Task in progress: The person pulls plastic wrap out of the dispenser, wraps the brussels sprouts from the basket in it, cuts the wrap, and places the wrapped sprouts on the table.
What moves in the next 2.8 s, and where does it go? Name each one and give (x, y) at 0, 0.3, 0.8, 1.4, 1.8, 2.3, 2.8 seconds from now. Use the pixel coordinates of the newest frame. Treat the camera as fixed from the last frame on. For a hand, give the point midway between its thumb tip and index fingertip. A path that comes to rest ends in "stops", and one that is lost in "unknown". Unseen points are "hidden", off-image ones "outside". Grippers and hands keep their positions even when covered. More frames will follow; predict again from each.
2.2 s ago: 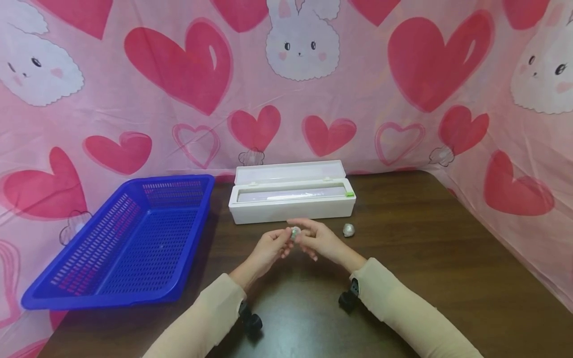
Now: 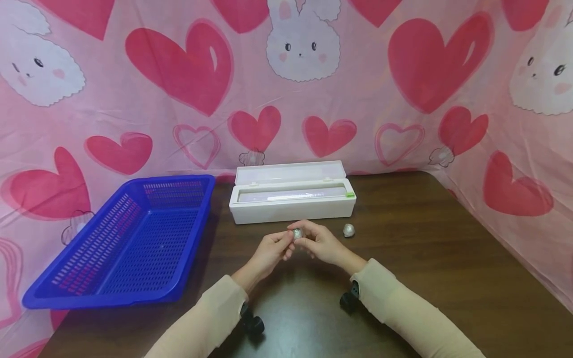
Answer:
plastic-wrapped brussels sprout: (297, 234) (296, 233) (300, 227) (308, 222) (317, 218) (326, 222) (330, 231)
left hand: (294, 240) (293, 239) (295, 233) (276, 210) (266, 199) (260, 201) (258, 205)
right hand: (291, 236) (290, 235) (295, 230) (306, 225) (313, 222) (324, 224) (329, 233)

